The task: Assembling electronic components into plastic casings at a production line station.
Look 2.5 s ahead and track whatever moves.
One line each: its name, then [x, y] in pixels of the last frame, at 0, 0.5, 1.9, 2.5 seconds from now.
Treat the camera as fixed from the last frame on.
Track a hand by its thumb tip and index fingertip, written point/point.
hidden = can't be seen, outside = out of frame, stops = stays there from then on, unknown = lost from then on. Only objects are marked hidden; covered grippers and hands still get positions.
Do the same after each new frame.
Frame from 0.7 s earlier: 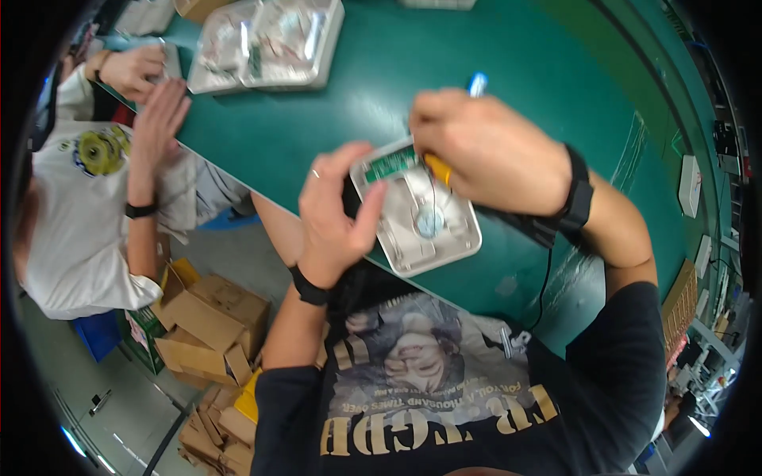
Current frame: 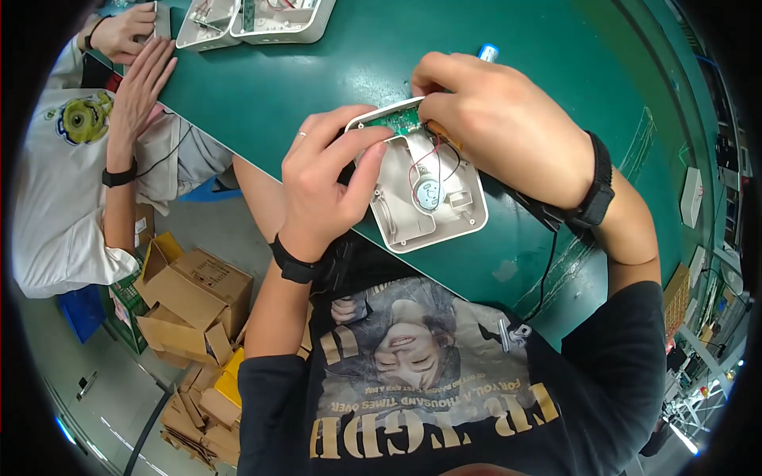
white plastic casing with speaker and wires: [420, 178] [412, 177] [418, 152] [415, 150]
yellow-handled screwdriver: [438, 131] hidden [460, 159] [456, 177]
small green circuit board: [395, 123] [388, 119] [385, 111] [386, 106]
right hand: [443, 122]/[443, 114] [445, 126]/[446, 116] [457, 153]/[440, 143] [455, 169]/[431, 154]

